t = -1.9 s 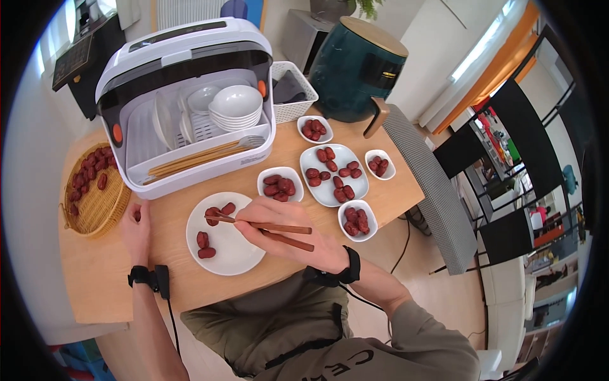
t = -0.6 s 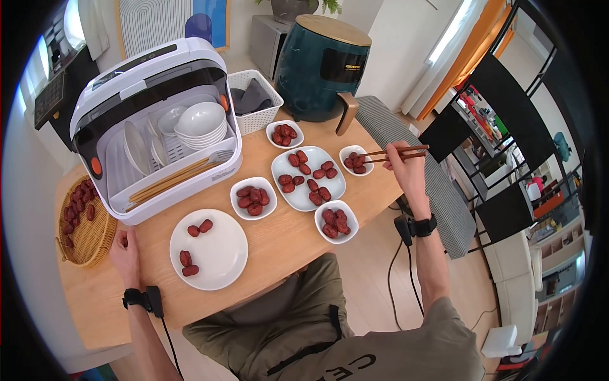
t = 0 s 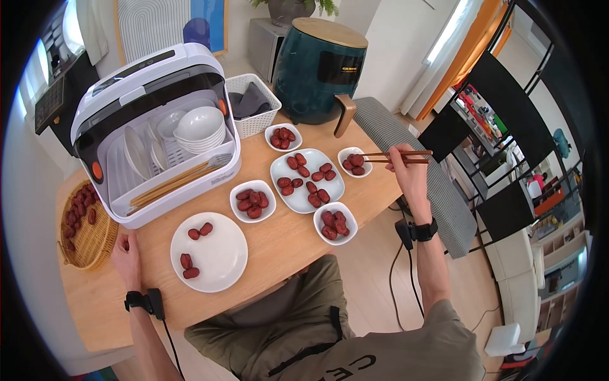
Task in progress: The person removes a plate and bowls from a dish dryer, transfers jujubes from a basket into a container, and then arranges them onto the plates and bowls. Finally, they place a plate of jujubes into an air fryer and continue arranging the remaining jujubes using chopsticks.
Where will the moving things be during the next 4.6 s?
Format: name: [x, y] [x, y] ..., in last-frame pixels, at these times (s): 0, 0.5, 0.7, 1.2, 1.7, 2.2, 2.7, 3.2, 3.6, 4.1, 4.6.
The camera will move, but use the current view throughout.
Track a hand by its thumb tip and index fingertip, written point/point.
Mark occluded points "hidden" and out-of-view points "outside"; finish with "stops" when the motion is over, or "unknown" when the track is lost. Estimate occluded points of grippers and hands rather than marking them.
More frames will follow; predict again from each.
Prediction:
pair of brown wooden chopsticks: [395, 157] [389, 157] [390, 158] [403, 160] [360, 223] [281, 268] [280, 273] [271, 273] [272, 258] [238, 221] [302, 220]
red jujube: [206, 229] [206, 229] [206, 229] [206, 229] [206, 229] [206, 229] [206, 229] [206, 229] [206, 229] [206, 228] [245, 214]
right hand: [391, 150]/[391, 152] [388, 150]/[387, 152] [387, 151]/[386, 153] [404, 151]/[401, 151] [359, 213]/[350, 210] [278, 267]/[271, 266] [274, 272]/[268, 270] [266, 271]/[261, 269] [270, 254]/[263, 253] [230, 218]/[230, 217] [295, 214]/[289, 213]

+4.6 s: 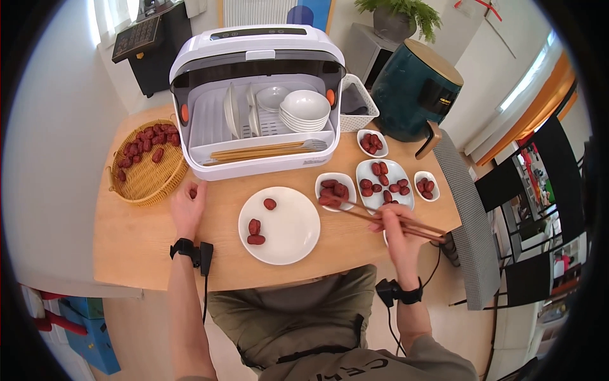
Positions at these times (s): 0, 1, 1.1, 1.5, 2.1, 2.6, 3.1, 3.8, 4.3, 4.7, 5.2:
pair of brown wooden chopsticks: [388, 220] [401, 193] [398, 191] [399, 193] [311, 214] [441, 232] [442, 245] [439, 246] [440, 247] [438, 247] [420, 249]
red jujube: [327, 201] [343, 180] stops
red jujube: [269, 204] [269, 204] [269, 204] [269, 204] [270, 204] [383, 209] [395, 226] stops
right hand: [385, 213]/[379, 210] [398, 186]/[394, 183] [397, 183]/[392, 181] [400, 185]/[395, 183] [301, 214]/[300, 210] [443, 226]/[437, 225] [441, 238]/[437, 238] [436, 241]/[433, 242] [435, 242]/[432, 242] [433, 242]/[432, 242] [423, 244]/[419, 244]

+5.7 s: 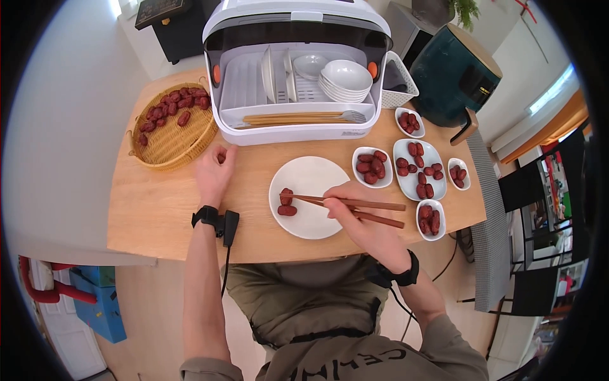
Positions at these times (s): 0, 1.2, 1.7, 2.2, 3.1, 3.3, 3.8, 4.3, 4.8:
pair of brown wooden chopsticks: [344, 206] [462, 133] [460, 134] [407, 184] [445, 208] [503, 200] [504, 191] stops
red jujube: [286, 196] [422, 129] [417, 130] stops
red jujube: [287, 211] [287, 211] [287, 211] [287, 211] [372, 173] [461, 167] [474, 182] [469, 182] [466, 183]
right hand: [329, 203]/[328, 199] [463, 124]/[459, 128] [459, 126]/[455, 129] [403, 176]/[395, 176] [434, 199]/[430, 195] [501, 191]/[497, 189] [503, 184]/[500, 188] stops

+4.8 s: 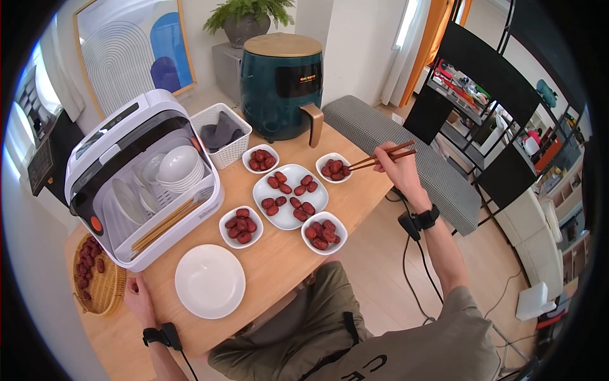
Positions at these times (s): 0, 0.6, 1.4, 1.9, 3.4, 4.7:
pair of brown wooden chopsticks: [382, 156] [386, 157] [265, 303] [219, 288] [201, 300] [168, 316]
round white plate: [210, 281] [210, 281] [210, 281] [210, 281] [194, 295] [165, 310]
left hand: [137, 274]/[140, 288] [137, 275]/[141, 287] [138, 280]/[141, 284] [154, 294]/[155, 292] [163, 304]/[151, 292] [134, 323]/[122, 315]
right hand: [379, 150]/[377, 155] [384, 149]/[381, 153] [273, 297]/[260, 291] [229, 297]/[214, 285] [214, 316]/[197, 290] [210, 312]/[199, 299]

